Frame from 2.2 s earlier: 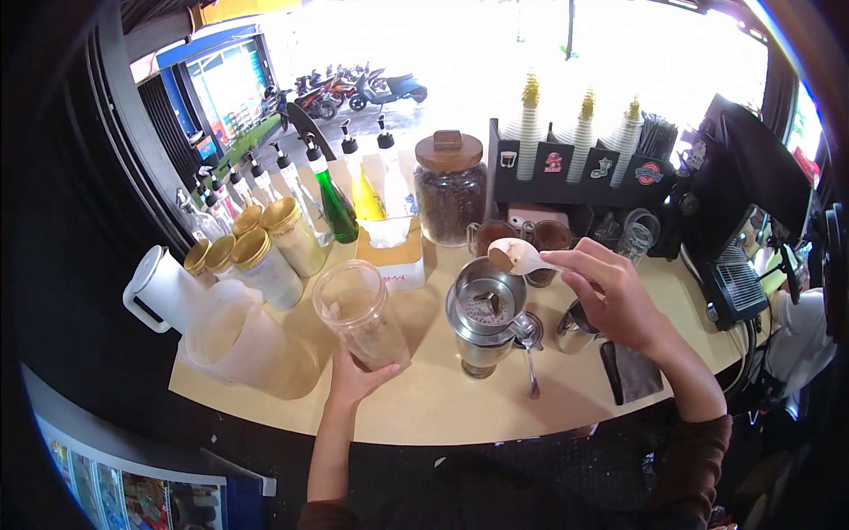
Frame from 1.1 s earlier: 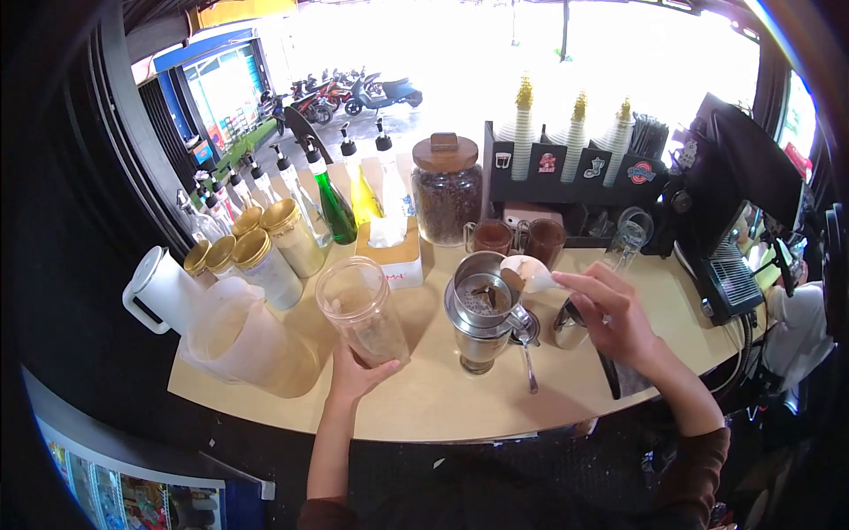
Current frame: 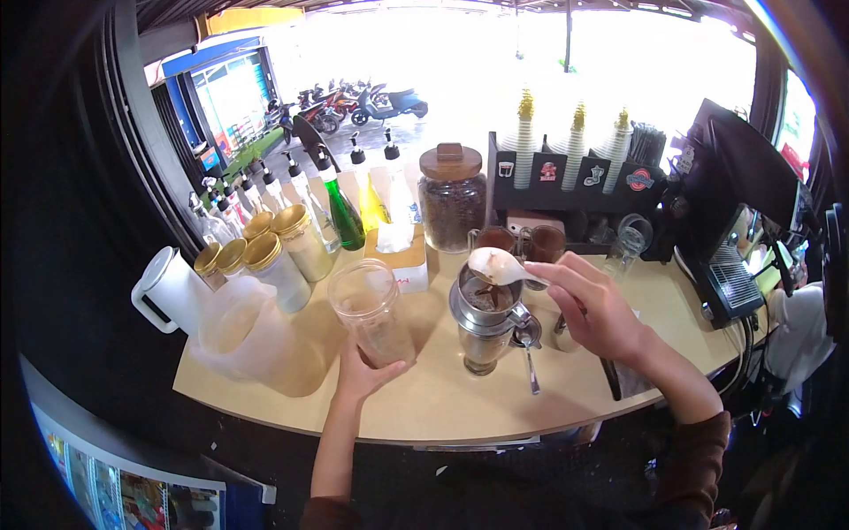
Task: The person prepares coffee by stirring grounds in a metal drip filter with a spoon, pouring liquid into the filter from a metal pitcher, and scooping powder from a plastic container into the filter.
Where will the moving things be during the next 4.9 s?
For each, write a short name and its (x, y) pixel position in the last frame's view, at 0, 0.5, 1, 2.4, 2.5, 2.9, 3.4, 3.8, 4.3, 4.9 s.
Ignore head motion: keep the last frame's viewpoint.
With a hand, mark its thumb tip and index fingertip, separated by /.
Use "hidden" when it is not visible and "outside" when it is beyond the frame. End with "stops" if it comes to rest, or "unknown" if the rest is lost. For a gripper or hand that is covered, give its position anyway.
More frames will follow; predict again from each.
white plastic scoop: (503, 266) (374, 297) (386, 341) stops
small steel pitcher: (566, 333) (566, 333) (566, 333) (588, 327) (587, 327) (585, 300) (549, 266) (540, 257) (536, 252) (532, 252)
left hand: (405, 365)/(371, 321) (403, 374)/(369, 323) (382, 358)/(337, 332) (498, 341)/(472, 279) stops
right hand: (556, 294)/(531, 264) (412, 280)/(382, 272) (566, 297)/(560, 278) (608, 329)/(614, 335) (610, 325)/(616, 331) (619, 280)/(628, 281) (569, 242)/(589, 234) (553, 234)/(573, 225) (547, 225)/(570, 221) (543, 226)/(563, 221)

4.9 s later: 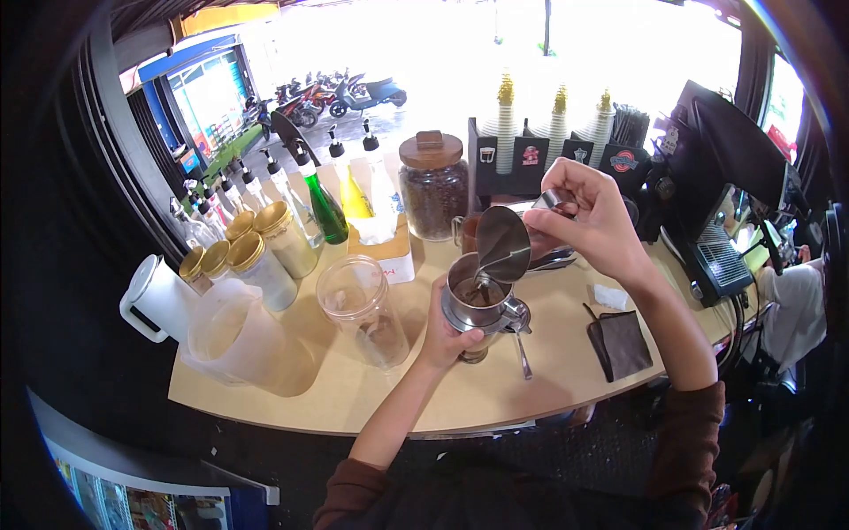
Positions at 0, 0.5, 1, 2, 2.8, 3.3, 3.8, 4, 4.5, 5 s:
small steel pitcher: (519, 241) (536, 241) (529, 229) (569, 301) (567, 315) stops
metal spoon: (521, 350) (521, 350) (521, 350) (521, 350) (528, 328) (493, 264) (484, 269) (486, 266) (495, 265) (501, 271)
right hand: (528, 212)/(549, 206) (548, 210)/(569, 202) (540, 202)/(561, 195) (593, 291)/(600, 300) (532, 340)/(534, 333) (527, 264)/(522, 258) (515, 274)/(506, 263) (517, 269)/(511, 260) (493, 259)/(490, 255) (493, 271)/(499, 262)

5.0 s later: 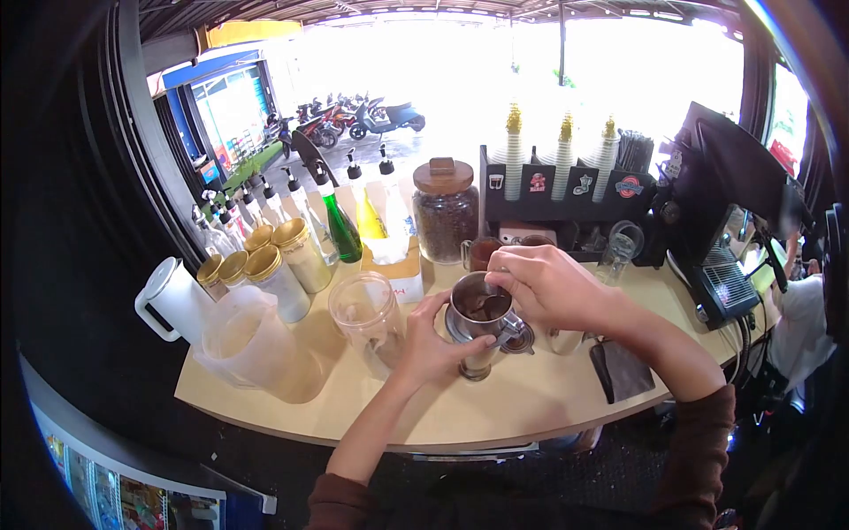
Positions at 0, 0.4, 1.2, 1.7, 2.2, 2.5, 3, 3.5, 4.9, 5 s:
metal spoon: (495, 285) (495, 285) (512, 297) (504, 286) (496, 277) (488, 275) (493, 276) (497, 288) (504, 281) (498, 285)
left hand: (488, 341)/(462, 297) (485, 346)/(467, 293) (491, 342)/(452, 264) (496, 338)/(470, 283) (490, 345)/(472, 283) (491, 343)/(473, 283) (492, 342)/(474, 283) (489, 343)/(471, 282) (488, 338)/(471, 273) (487, 340)/(472, 275)
right hand: (491, 287)/(497, 280) (497, 273)/(497, 270) (512, 278)/(508, 276) (499, 274)/(499, 272) (494, 272)/(495, 266) (490, 270)/(490, 266) (497, 277)/(494, 270) (497, 284)/(494, 279) (505, 289)/(502, 281) (502, 289)/(502, 281)

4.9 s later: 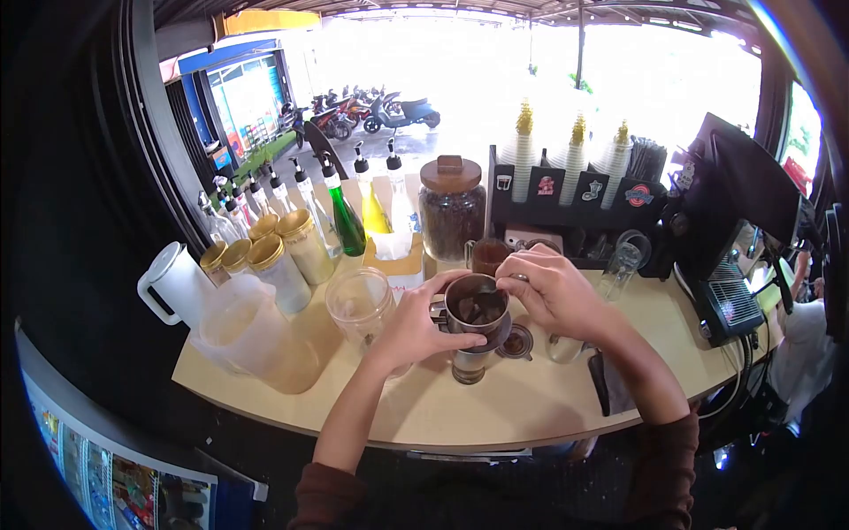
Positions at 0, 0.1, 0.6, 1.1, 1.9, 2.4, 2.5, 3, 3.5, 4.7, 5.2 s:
metal drip coffee filter: (476, 310) (475, 311) (473, 310) (476, 311) (475, 298) (475, 295) (475, 293) (474, 296) (474, 302) (475, 312) (475, 312)
small steel pitcher: (566, 346) (566, 346) (566, 346) (566, 346) (566, 346) (566, 346) (566, 346) (566, 346) (566, 346) (571, 335) (575, 320)
metal spoon: (496, 288) (492, 292) (484, 301) (494, 301) (490, 304) (502, 309) (506, 315) (513, 309) (514, 293) (454, 286) (436, 288)
left hand: (482, 343)/(470, 275) (482, 344)/(471, 276) (482, 342)/(470, 275) (481, 343)/(467, 280) (480, 332)/(463, 267) (479, 329)/(464, 263) (481, 329)/(461, 260) (480, 336)/(462, 262) (487, 339)/(460, 272) (462, 293)/(460, 288) (429, 288)/(426, 283)
right hand: (502, 294)/(500, 285) (500, 294)/(500, 285) (496, 311)/(497, 301) (510, 310)/(507, 301) (508, 312)/(507, 302) (515, 312)/(515, 304) (512, 323)/(510, 312) (539, 311)/(529, 309) (528, 283)/(524, 283) (596, 339)/(593, 342) (605, 307)/(606, 317)

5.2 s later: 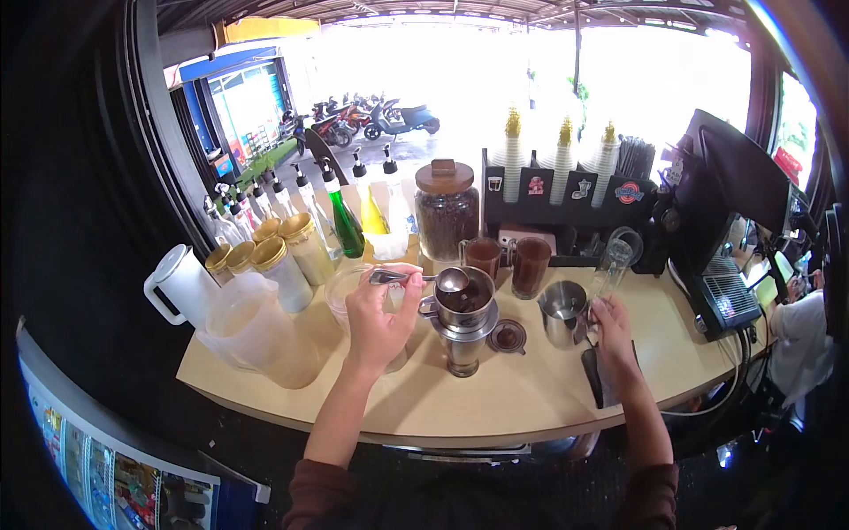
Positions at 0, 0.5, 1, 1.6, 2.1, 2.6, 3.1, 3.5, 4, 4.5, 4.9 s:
small steel pitcher: (564, 313) (501, 246) (487, 242) (486, 243) (488, 246) (493, 247) (474, 246) (483, 241) (504, 252) (563, 323) (559, 335)
metal spoon: (424, 278) (417, 277) (419, 280) (420, 280) (419, 280) (399, 272) (377, 279) (378, 284) (393, 282) (417, 286) (433, 286)
left hand: (418, 278)/(415, 273) (410, 278)/(409, 274) (414, 280)/(415, 275) (416, 280)/(416, 274) (413, 281)/(414, 274) (392, 273)/(390, 267) (370, 280)/(368, 274) (371, 285)/(369, 278) (385, 283)/(384, 278) (416, 293)/(419, 278) (430, 295)/(436, 279)
right hand: (593, 300)/(595, 309) (531, 227)/(553, 231) (509, 223)/(535, 223) (505, 223)/(524, 221) (504, 229)/(527, 226) (510, 226)/(528, 224) (488, 224)/(505, 222) (496, 221)/(515, 218) (518, 232)/(543, 232) (588, 299)/(595, 304) (584, 325)/(586, 332)

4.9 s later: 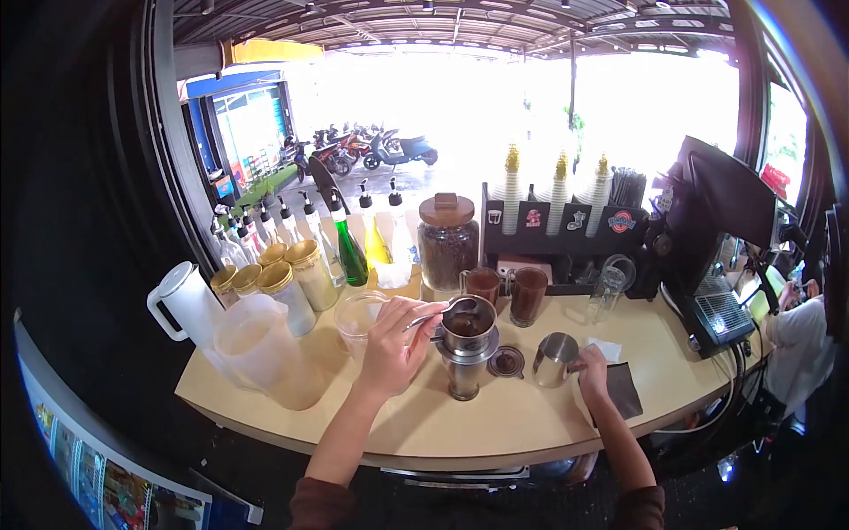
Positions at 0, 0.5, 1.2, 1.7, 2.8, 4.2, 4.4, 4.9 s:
metal drip coffee filter: (468, 330) (468, 330) (466, 328) (468, 328) (469, 323) (464, 305) stops
small steel pitcher: (556, 359) (538, 366) stops
metal spoon: (442, 311) (490, 340) (482, 322) (484, 317) (485, 318) (485, 308) stops
left hand: (438, 319)/(444, 304) (476, 342)/(484, 328) (439, 341)/(431, 330) (439, 339)/(433, 335) (437, 325)/(449, 338) (426, 320)/(437, 324) stops
right hand: (580, 349)/(582, 355) (502, 353)/(494, 310) (491, 326)/(491, 320) (496, 324)/(495, 318) (492, 329)/(492, 319) (503, 311)/(493, 311) stops

